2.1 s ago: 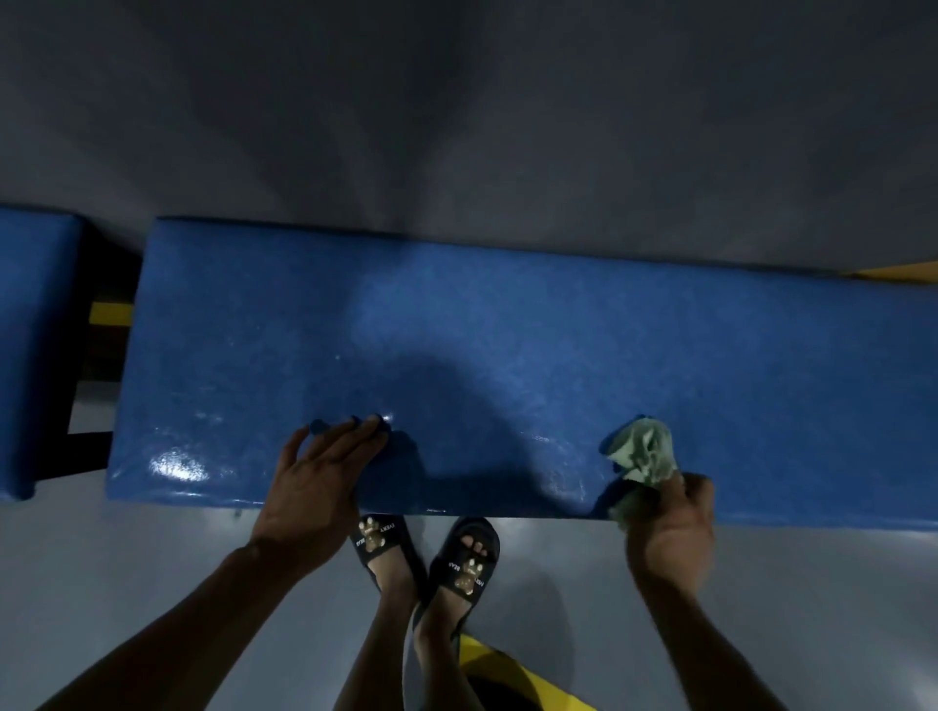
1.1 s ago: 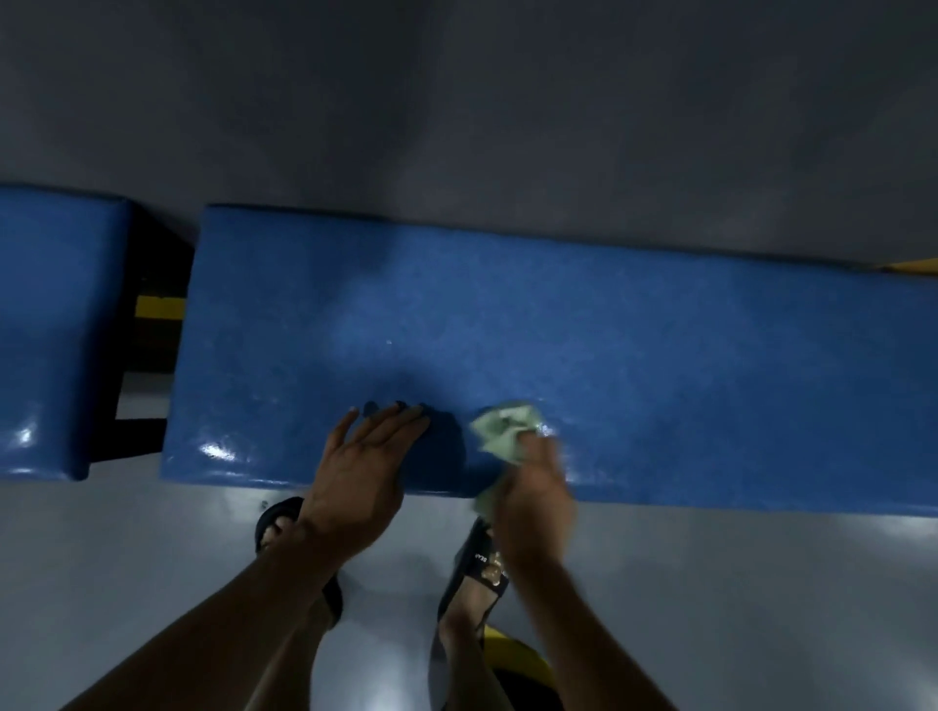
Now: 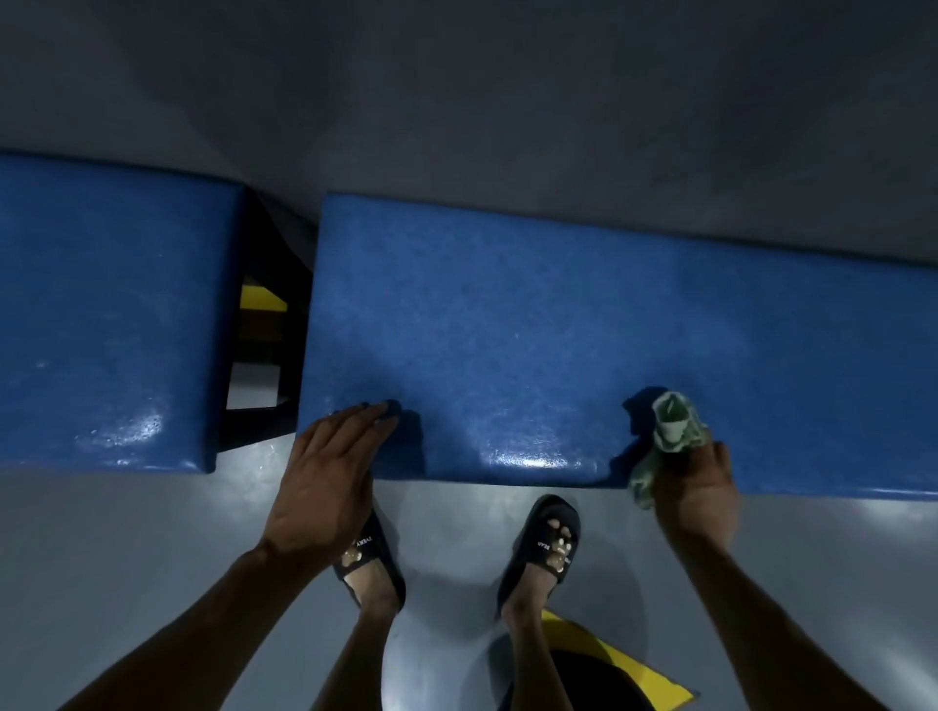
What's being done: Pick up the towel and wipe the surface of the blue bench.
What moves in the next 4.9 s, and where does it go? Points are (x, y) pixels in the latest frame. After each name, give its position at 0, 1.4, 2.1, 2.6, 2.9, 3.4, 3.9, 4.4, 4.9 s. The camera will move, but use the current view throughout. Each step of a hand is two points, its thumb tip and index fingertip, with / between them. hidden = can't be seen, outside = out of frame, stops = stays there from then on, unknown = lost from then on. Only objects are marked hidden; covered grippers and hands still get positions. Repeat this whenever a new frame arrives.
light green towel: (673, 432) (635, 417) (656, 372) (532, 344) (557, 305) (653, 272) (546, 254) (421, 214) (571, 217)
left hand: (364, 469)/(390, 420) (314, 429)/(346, 383) (350, 387)/(380, 343) (367, 389)/(393, 343) (368, 387)/(394, 344) (364, 374)/(391, 337) stops
right hand: (666, 451)/(680, 435) (639, 447)/(656, 424) (671, 403)/(682, 380) (551, 364)/(553, 328) (554, 346)/(563, 314) (654, 290)/(668, 279) (561, 267)/(562, 250) (457, 249)/(443, 219) (561, 255)/(581, 231)

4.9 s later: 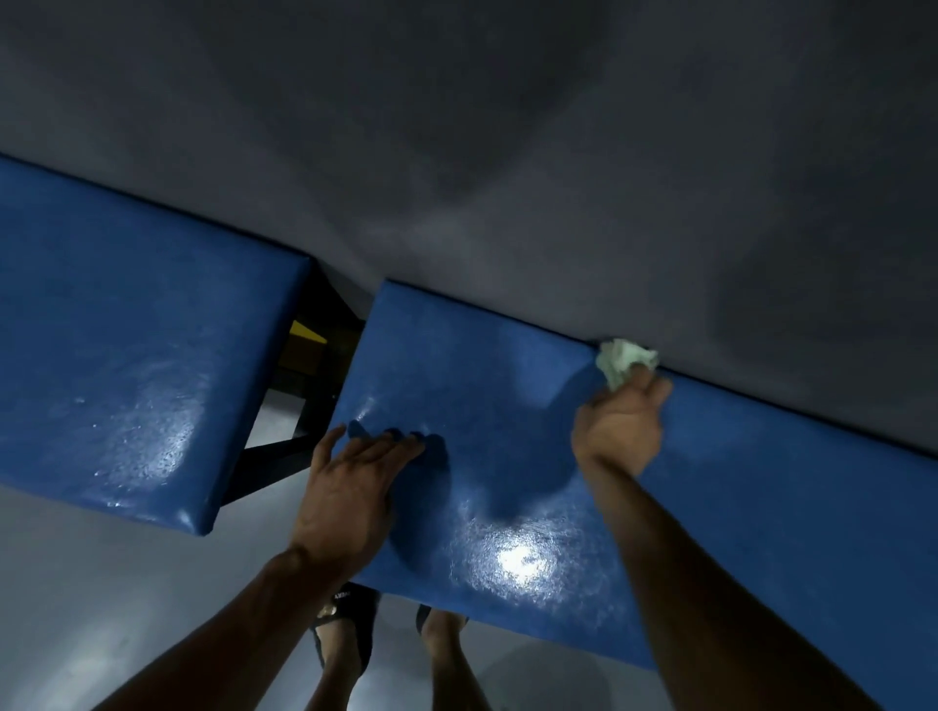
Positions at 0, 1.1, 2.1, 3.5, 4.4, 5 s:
light green towel: (624, 361) (424, 294) (337, 364) (423, 392) (451, 461) (539, 517)
left hand: (379, 488)/(417, 447) (248, 444)/(297, 396) (258, 426)/(301, 389) (241, 438)/(289, 406) (291, 477)/(336, 450) (318, 521)/(360, 493)
right hand: (605, 397)/(632, 375) (411, 325)/(426, 314) (380, 385)/(347, 354) (431, 415)/(444, 378) (435, 514)/(450, 477) (529, 579)/(541, 541)

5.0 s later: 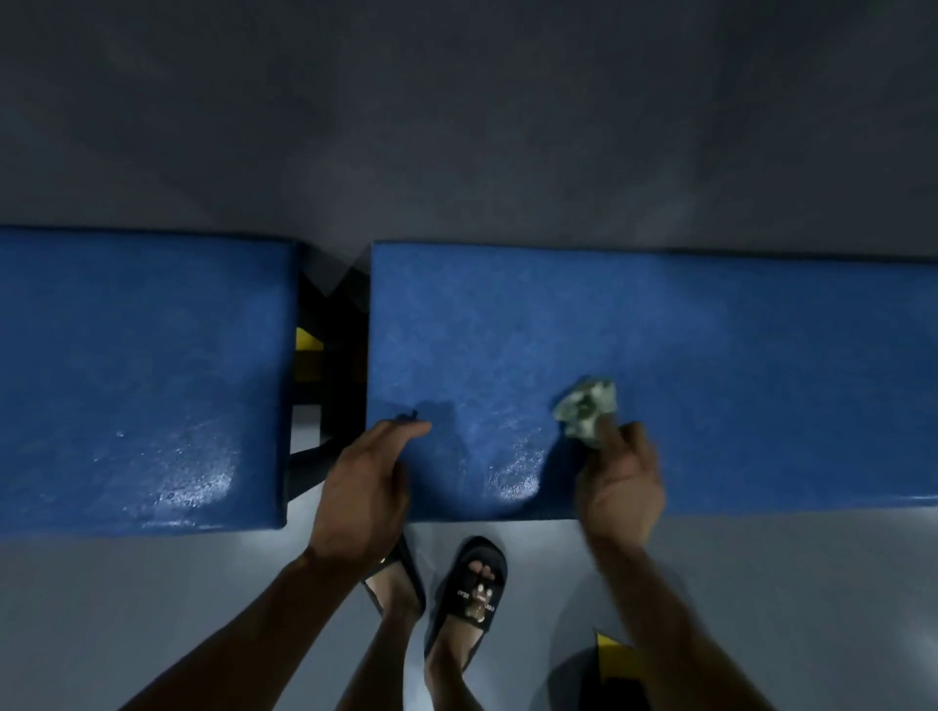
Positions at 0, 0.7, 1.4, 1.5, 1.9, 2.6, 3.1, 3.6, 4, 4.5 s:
light green towel: (586, 409) (645, 452) (368, 486) (389, 398) (338, 532) (350, 536) (358, 476) (299, 515) (308, 482) (272, 455)
left hand: (395, 458)/(424, 426) (332, 540)/(363, 481) (239, 543)/(279, 491) (231, 543)/(271, 491) (213, 552)/(249, 501) (176, 558)/(220, 518) (93, 559)/(142, 524) (87, 552)/(141, 512) (91, 529)/(145, 492) (17, 529)/(60, 488)
right hand: (596, 463)/(595, 430) (659, 478)/(670, 461) (405, 484)/(391, 457) (428, 406)/(410, 374) (366, 534)/(350, 524) (387, 550)/(354, 519) (356, 517)/(375, 481) (301, 540)/(304, 538) (294, 487)/(313, 479) (264, 479)/(279, 476)

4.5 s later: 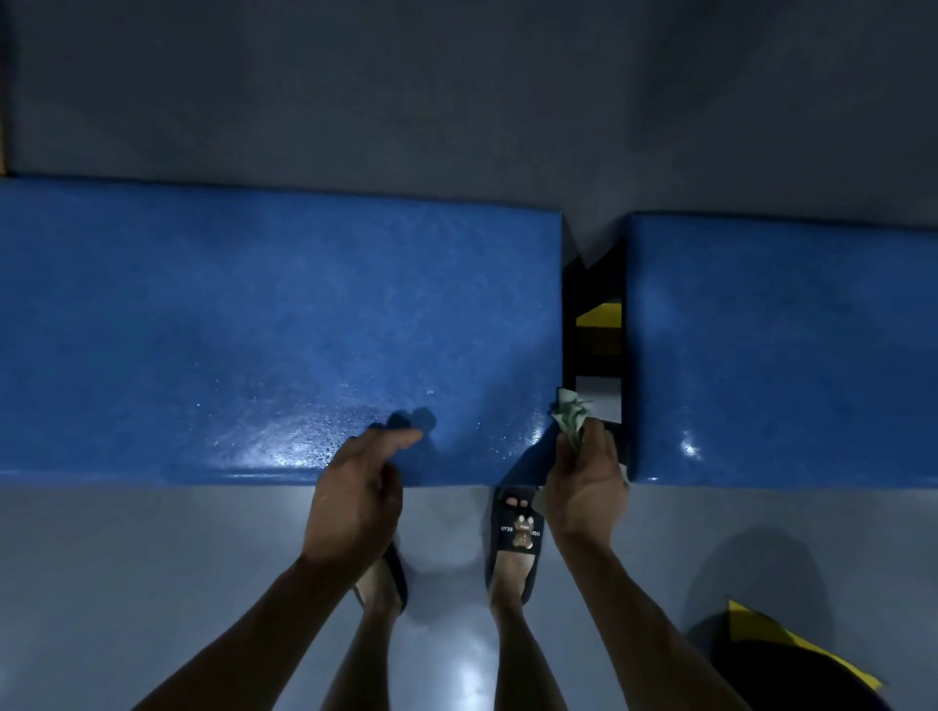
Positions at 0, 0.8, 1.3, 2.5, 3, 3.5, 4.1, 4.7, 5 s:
light green towel: (572, 415) (575, 420) (441, 437) (354, 399) (382, 393) (435, 313) (430, 298) (354, 293) (501, 215)
left hand: (381, 472)/(415, 437) (341, 454)/(376, 418) (326, 458)/(355, 421) (301, 429)/(313, 370) (288, 415)/(302, 363) (284, 382)/(304, 328) (292, 368)/(319, 315) (286, 360)/(317, 302) (283, 357)/(312, 297)
right hand: (571, 437)/(576, 435) (581, 432)/(590, 423) (449, 459)/(459, 423) (384, 428)/(373, 401) (404, 434)/(399, 400) (437, 364)/(449, 317) (443, 354)/(443, 300) (392, 326)/(366, 288) (538, 244)/(516, 202)

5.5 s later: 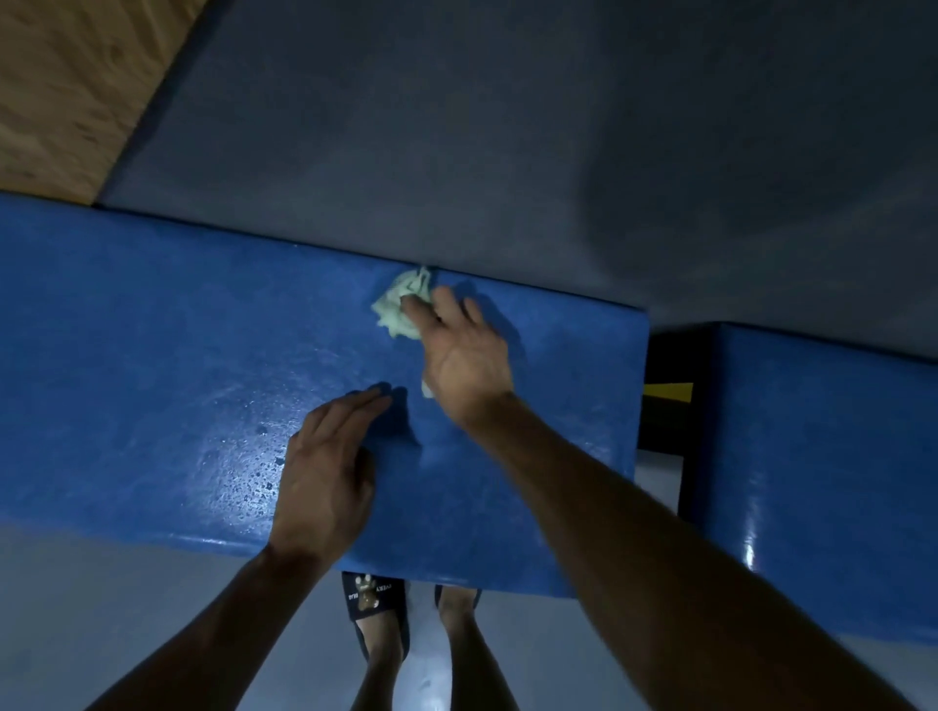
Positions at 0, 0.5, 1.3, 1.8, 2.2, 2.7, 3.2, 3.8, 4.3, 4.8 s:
light green towel: (402, 303) (604, 361) (641, 452) (504, 507) (529, 362) (567, 473) (364, 539) (253, 547) (303, 563) (486, 496)
left hand: (354, 457)/(386, 392) (372, 456)/(407, 388) (419, 464)/(452, 404) (408, 498)/(440, 438) (325, 519)/(369, 461) (216, 556)/(275, 496) (194, 570)/(245, 519) (184, 544)/(229, 487) (175, 533)/(219, 483) (158, 532)/(208, 482)
right hand: (438, 347)/(410, 300) (626, 404)/(620, 355) (660, 480)/(657, 459) (531, 546)/(522, 501) (551, 406)/(552, 360) (580, 511)/(586, 482) (383, 572)/(390, 528) (277, 600)/(279, 545) (293, 594)/(332, 551) (480, 538)/(498, 504)

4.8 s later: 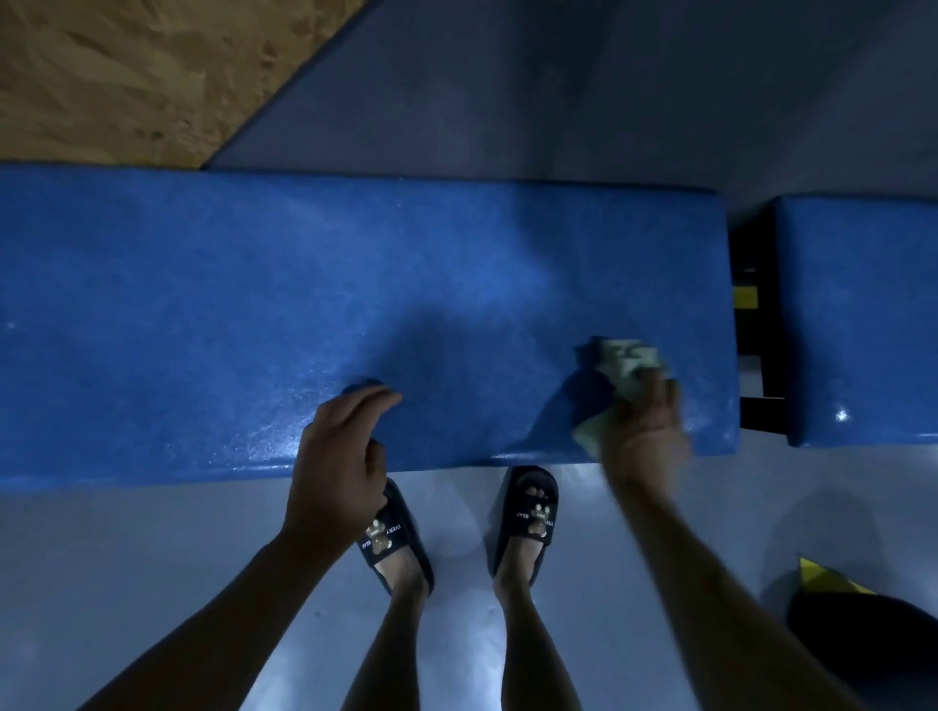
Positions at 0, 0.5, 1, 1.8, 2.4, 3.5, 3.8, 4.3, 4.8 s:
light green towel: (624, 371) (587, 366) (440, 394) (597, 263) (597, 220) (416, 192) (603, 205) (305, 198) (401, 178)
left hand: (364, 439)/(392, 393) (335, 427)/(366, 380) (351, 399)/(378, 351) (361, 357)/(385, 296) (357, 333)/(379, 265) (349, 309)/(364, 247) (332, 313)/(343, 248) (271, 323)/(289, 259) (202, 312)/(224, 261)
right hand: (628, 407)/(637, 375) (599, 390)/(609, 372) (482, 410)/(467, 378) (618, 286)/(627, 261) (611, 235)/(627, 216) (447, 221)/(438, 198) (622, 225)/(625, 207) (337, 239)/(328, 203) (406, 206)/(413, 191)

